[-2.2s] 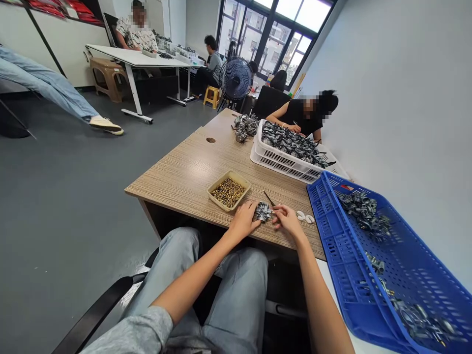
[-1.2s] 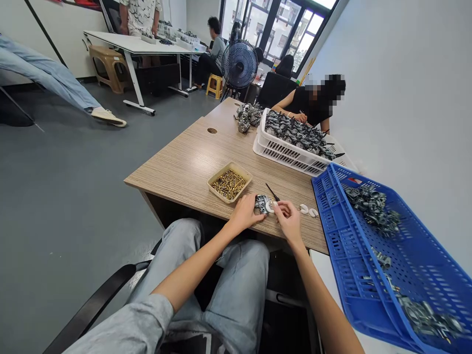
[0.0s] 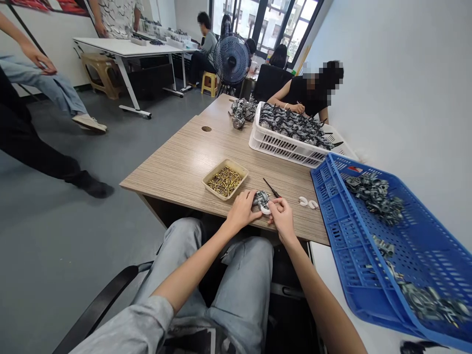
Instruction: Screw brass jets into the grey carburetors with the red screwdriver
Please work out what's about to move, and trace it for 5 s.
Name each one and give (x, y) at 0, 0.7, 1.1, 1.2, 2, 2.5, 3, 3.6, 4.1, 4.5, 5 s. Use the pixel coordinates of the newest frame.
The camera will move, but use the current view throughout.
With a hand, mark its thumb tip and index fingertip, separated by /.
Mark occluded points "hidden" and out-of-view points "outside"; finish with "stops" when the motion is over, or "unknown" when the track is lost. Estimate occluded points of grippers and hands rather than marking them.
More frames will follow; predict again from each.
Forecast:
white horseshoe-shaped plastic float: (265, 209) (263, 209) (264, 208) (265, 206) (265, 206) (266, 205) (267, 206) (275, 202) stops
right hand: (268, 201)/(272, 204) (266, 202)/(266, 202) (262, 207)/(264, 202) (262, 206)/(265, 201) (264, 207)/(263, 201) (267, 205)/(265, 199) (264, 208)/(265, 200) (273, 205)/(272, 194) (278, 202)/(275, 192) stops

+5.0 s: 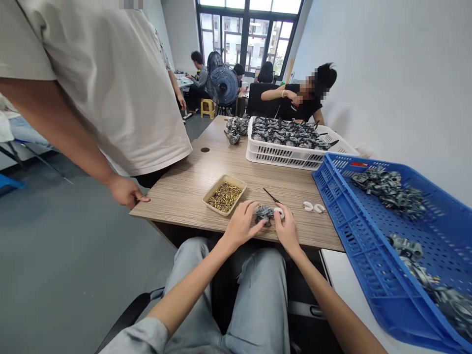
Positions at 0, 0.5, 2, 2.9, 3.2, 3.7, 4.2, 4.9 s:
left hand: (263, 219)/(261, 202) (222, 191)/(225, 191) (226, 190)/(227, 191) (229, 187)/(230, 187) (227, 184)/(229, 185) (218, 188)/(220, 194) (211, 198)/(208, 204) (253, 196)/(249, 201)

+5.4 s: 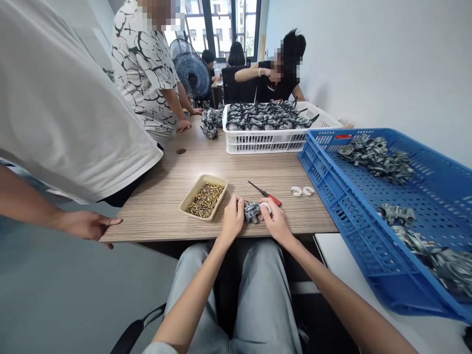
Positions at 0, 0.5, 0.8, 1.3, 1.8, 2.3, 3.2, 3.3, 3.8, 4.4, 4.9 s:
grey carburetor: (251, 211) (255, 209) (260, 204) (255, 207) (253, 209) (254, 208) (250, 207) (249, 206) (245, 203) (249, 206) (246, 202)
small brass jet: (237, 196) (243, 204) (247, 204) hidden hidden hidden hidden hidden hidden hidden hidden
left hand: (243, 198)/(245, 204) (240, 198)/(243, 205) (245, 200)/(247, 207) (247, 203)/(246, 209) (248, 203)/(246, 209) (246, 203)/(247, 206) (259, 216)/(252, 195) (257, 213)/(251, 195) (248, 210)/(245, 192) (252, 212)/(248, 195) (247, 209)/(245, 191)
right hand: (261, 205)/(258, 205) (264, 199)/(264, 203) (265, 198)/(266, 201) (261, 197)/(259, 206) (256, 205)/(254, 207) (257, 202)/(256, 208) (255, 206)/(253, 203) (255, 206)/(252, 202) (261, 205)/(259, 197) (273, 197)/(273, 187) (276, 198)/(274, 194)

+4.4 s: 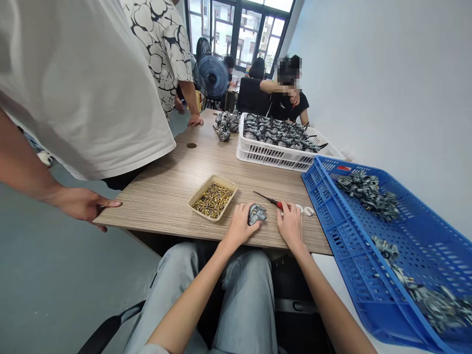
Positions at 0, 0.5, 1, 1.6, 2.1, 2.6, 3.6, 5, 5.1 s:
red-handled screwdriver: (274, 203) (275, 205) (282, 203) (283, 204) (292, 200) (294, 215) stops
right hand: (279, 210)/(279, 201) (280, 212)/(278, 208) (285, 210)/(284, 205) (283, 209)/(283, 204) (293, 202)/(291, 200) (299, 207)/(298, 216) (296, 211)/(296, 218) (293, 213)/(297, 221) (293, 213)/(296, 220)

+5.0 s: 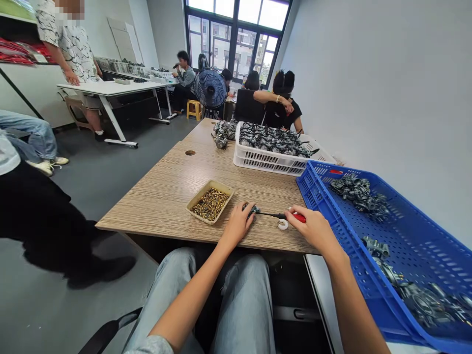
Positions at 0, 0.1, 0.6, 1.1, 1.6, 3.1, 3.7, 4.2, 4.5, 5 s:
right hand: (285, 213)/(289, 221) (285, 214)/(288, 220) (286, 213)/(289, 220) (284, 213)/(286, 220) (283, 225)/(285, 219) (287, 219)/(289, 216) (285, 219)/(288, 216) (285, 221)/(287, 215) (287, 223)/(287, 217) (283, 215)/(288, 215)

